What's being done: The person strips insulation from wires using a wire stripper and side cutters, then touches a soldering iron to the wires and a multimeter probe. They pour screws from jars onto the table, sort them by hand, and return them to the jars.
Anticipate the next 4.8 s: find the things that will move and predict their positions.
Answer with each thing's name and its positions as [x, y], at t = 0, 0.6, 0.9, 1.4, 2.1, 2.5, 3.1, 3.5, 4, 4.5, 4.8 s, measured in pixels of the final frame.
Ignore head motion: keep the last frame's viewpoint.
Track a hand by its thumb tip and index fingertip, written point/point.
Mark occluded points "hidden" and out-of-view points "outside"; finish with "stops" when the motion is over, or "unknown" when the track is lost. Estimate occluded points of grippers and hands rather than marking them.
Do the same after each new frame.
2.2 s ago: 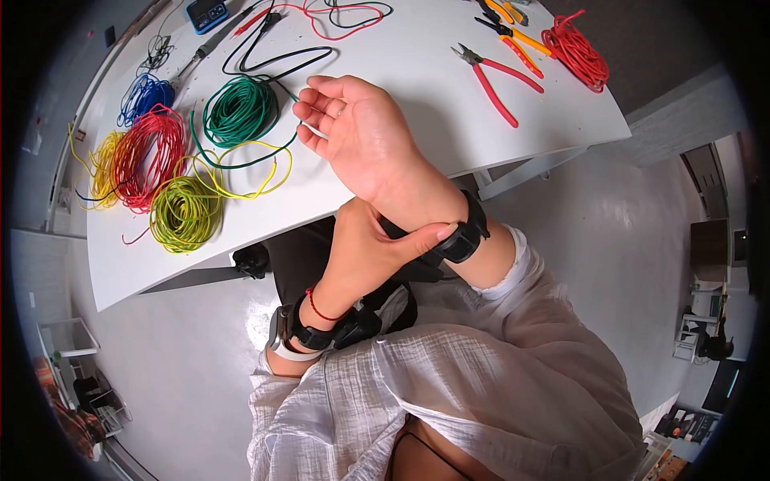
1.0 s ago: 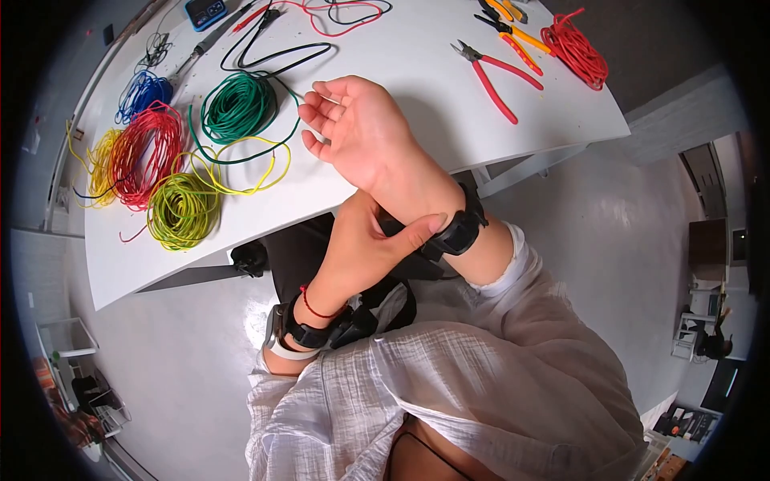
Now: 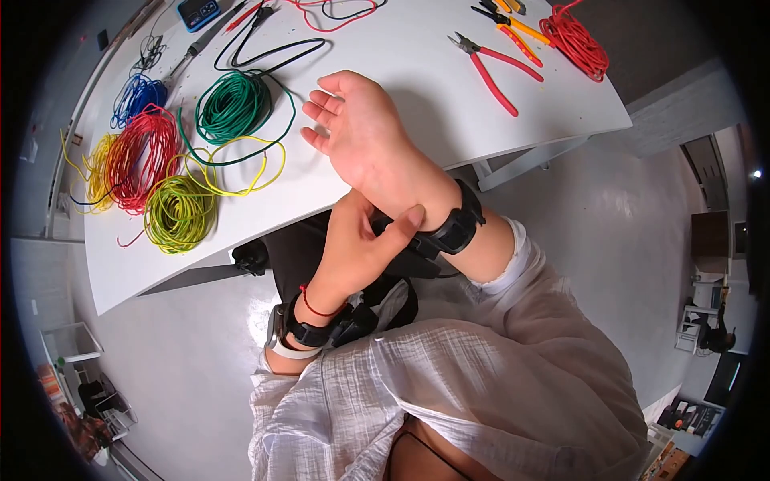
left hand: [418, 212]/[410, 189] [418, 216]/[413, 195] [412, 218]/[412, 200] [421, 224]/[414, 194] [372, 171]/[392, 189] [374, 184]/[392, 191] [434, 222]/[430, 202] [434, 229]/[428, 204] [448, 237]/[437, 181] [448, 255]/[436, 214] [459, 251]/[435, 186]
right hand: [325, 81]/[325, 88] [325, 82]/[325, 89] [326, 82]/[324, 90] [326, 83]/[324, 89] [333, 71]/[312, 80] [308, 85]/[311, 86] [288, 89]/[322, 105] [285, 94]/[312, 104] [248, 141]/[247, 101] [254, 173]/[247, 146] [259, 157]/[254, 131]

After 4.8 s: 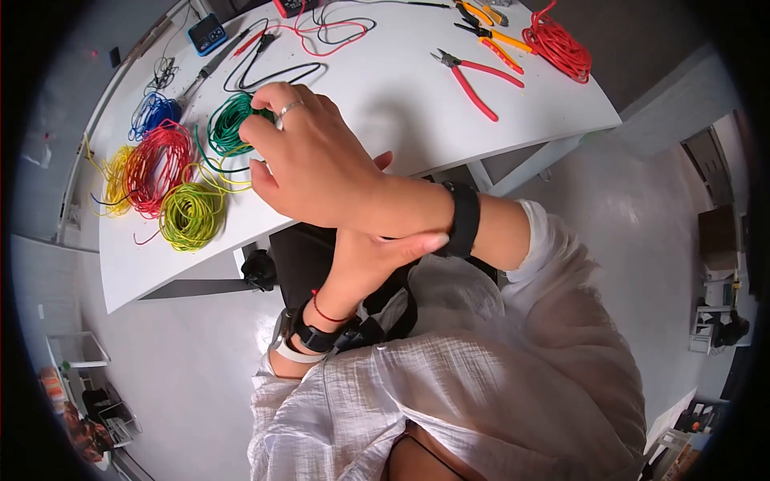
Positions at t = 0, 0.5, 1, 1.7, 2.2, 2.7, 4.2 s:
red-handled side cutters: [472, 75] [472, 75] [472, 75] [472, 75] [468, 75] [463, 171] [365, 200]
yellow-green wire coil: [192, 215] [192, 215] [192, 215] [192, 215] [186, 214] [186, 216] [179, 206]
left hand: [433, 238]/[412, 183] [354, 288]/[356, 264] [342, 303]/[343, 280] [244, 217]/[232, 198] [261, 193]/[245, 170] [291, 228]/[274, 202] [282, 182]/[274, 176]
right hand: [260, 161]/[256, 138] outside [646, 450]/[620, 466] [462, 92]/[475, 59] [481, 98]/[475, 61] [452, 195]/[443, 165] [378, 227]/[361, 181]

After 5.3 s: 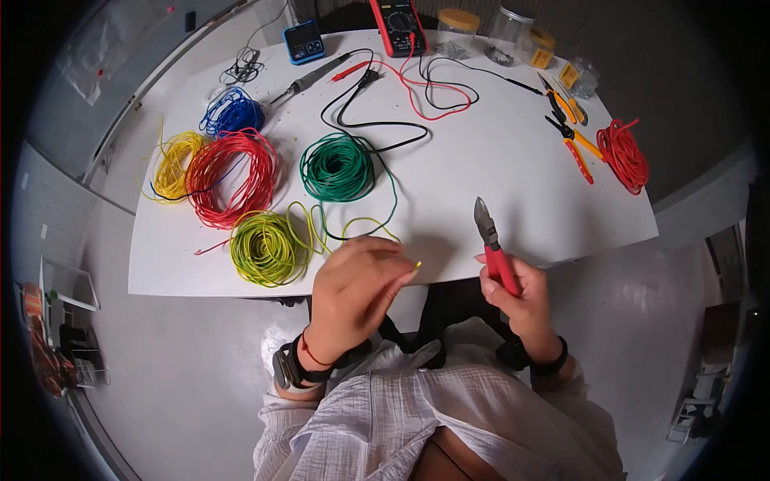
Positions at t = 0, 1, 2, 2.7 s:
red-handled side cutters: [496, 250] [440, 257] [437, 270] [443, 275]
left hand: [408, 279]/[408, 268] [364, 243]/[369, 231] [368, 252]/[372, 245] [374, 256]/[379, 253]
right hand: [482, 287]/[479, 261] [440, 294]/[437, 255] [443, 306]/[433, 272] [448, 304]/[445, 263]

